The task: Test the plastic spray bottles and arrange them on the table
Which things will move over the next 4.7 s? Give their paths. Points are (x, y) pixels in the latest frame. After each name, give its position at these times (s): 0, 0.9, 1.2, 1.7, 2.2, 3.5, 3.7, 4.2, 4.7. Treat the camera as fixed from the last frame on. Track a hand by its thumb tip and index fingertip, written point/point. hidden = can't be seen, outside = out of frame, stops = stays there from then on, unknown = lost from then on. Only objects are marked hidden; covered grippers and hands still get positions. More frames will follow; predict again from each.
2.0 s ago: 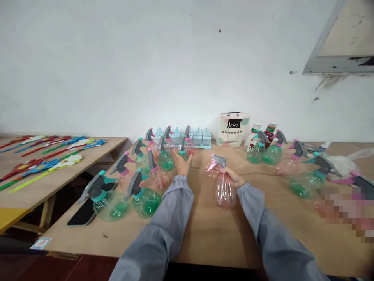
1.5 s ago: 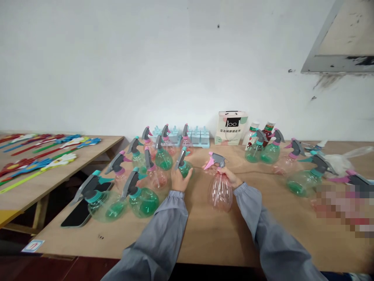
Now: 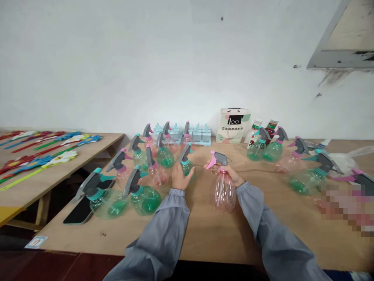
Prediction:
pink spray bottle: (223, 186) (262, 166) (271, 165) (270, 161) stops
green spray bottle: (186, 165) (187, 165) (187, 164) (187, 165) (196, 168) (224, 182) (227, 186) (227, 188) (227, 192)
pink spray bottle: (187, 137) (187, 137) (187, 137) (187, 137) (187, 137) (188, 139) (188, 141) (190, 145) (195, 173)
left hand: (193, 167)/(184, 160) (193, 167)/(184, 158) (193, 167)/(184, 158) (193, 167)/(184, 157) (200, 173)/(194, 161) (190, 144)/(183, 140) (193, 145)/(181, 140) (196, 149)/(185, 145) (201, 179)/(191, 169)
right hand: (218, 167)/(209, 165) (266, 156)/(272, 154) (272, 154)/(276, 150) (270, 150)/(276, 145) (255, 166)/(263, 158) (223, 160)/(214, 156) (224, 161)/(214, 158) (224, 161)/(214, 160) (221, 166)/(212, 164)

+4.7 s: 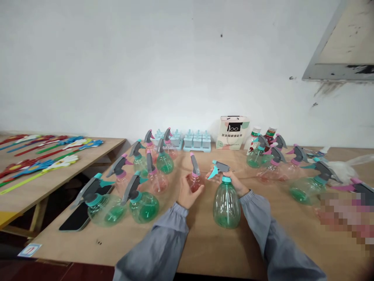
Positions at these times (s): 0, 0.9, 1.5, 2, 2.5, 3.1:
green spray bottle: (226, 200) (224, 202) (220, 200) (240, 192) (290, 192) hidden
right hand: (220, 173)/(211, 170) (220, 176)/(213, 176) (218, 175)/(212, 176) (245, 177)/(242, 170) (296, 180)/(304, 178) unknown

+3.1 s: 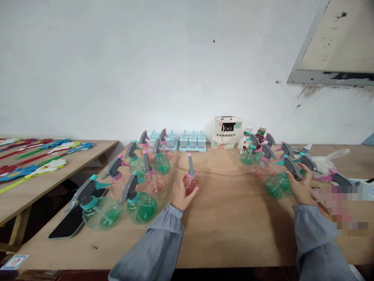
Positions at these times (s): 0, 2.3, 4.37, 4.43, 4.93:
pink spray bottle: (191, 181) hidden (311, 212) (311, 210) (308, 207)
green spray bottle: (140, 205) (182, 183) (185, 184) stops
left hand: (196, 188)/(186, 175) (187, 187)/(178, 175) stops

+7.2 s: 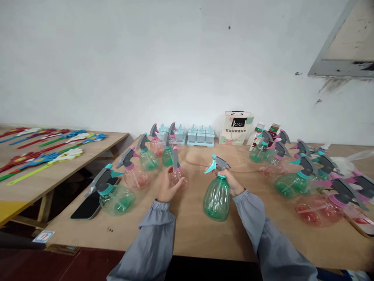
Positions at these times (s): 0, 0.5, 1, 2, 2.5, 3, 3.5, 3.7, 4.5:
green spray bottle: (217, 194) (217, 193) (216, 194) (233, 173) (245, 172) (245, 159) (243, 150) stops
pink spray bottle: (176, 175) (179, 175) (179, 175) (179, 175) (179, 176) (179, 176) (179, 176) (180, 176) (210, 185)
left hand: (182, 177)/(174, 166) (183, 177)/(176, 166) (183, 178)/(176, 167) (184, 178)/(176, 167) (184, 178)/(176, 166) (184, 178)/(176, 166) (184, 179)/(176, 167) (186, 179)/(178, 167) (202, 185)/(188, 168)
right hand: (218, 172)/(210, 167) (218, 172)/(213, 169) (217, 173)/(212, 169) (237, 159)/(236, 157) (242, 169)/(256, 159) (239, 163)/(253, 159) (237, 152)/(252, 149) (236, 154)/(252, 151) (205, 172)/(203, 168)

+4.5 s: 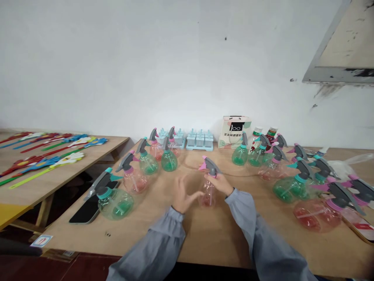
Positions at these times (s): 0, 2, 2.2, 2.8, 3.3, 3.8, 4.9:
pink spray bottle: (207, 188) (217, 189) (218, 190) (247, 174) (248, 166) stops
green spray bottle: (168, 158) (180, 175) (180, 175) (182, 176) (182, 176) (184, 177) (214, 188)
left hand: (200, 188)/(186, 171) (187, 181)/(175, 170) (187, 182)/(175, 170) (188, 182)/(176, 170) stops
right hand: (203, 176)/(201, 172) (215, 176)/(212, 173) (216, 173)/(214, 171) (250, 160)/(251, 158) (249, 152)/(252, 150) (248, 166)/(269, 155) (209, 178)/(208, 167)

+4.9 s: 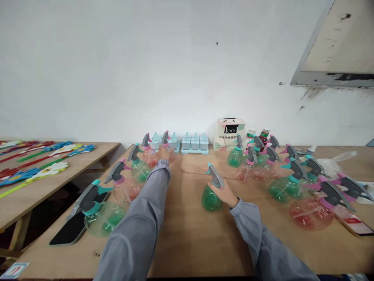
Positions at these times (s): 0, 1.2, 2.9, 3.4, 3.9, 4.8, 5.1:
green spray bottle: (212, 194) (214, 196) (210, 199) (228, 196) (266, 192) (263, 190) (263, 190)
pink spray bottle: hidden (171, 187) (171, 187) (171, 187) (172, 188) (179, 189) (197, 194)
right hand: (206, 184)/(204, 172) (209, 176)/(203, 173) (207, 180)/(201, 176) (233, 176)/(229, 173) (267, 181)/(269, 178) (256, 221)/(257, 203) (197, 198)/(205, 174)

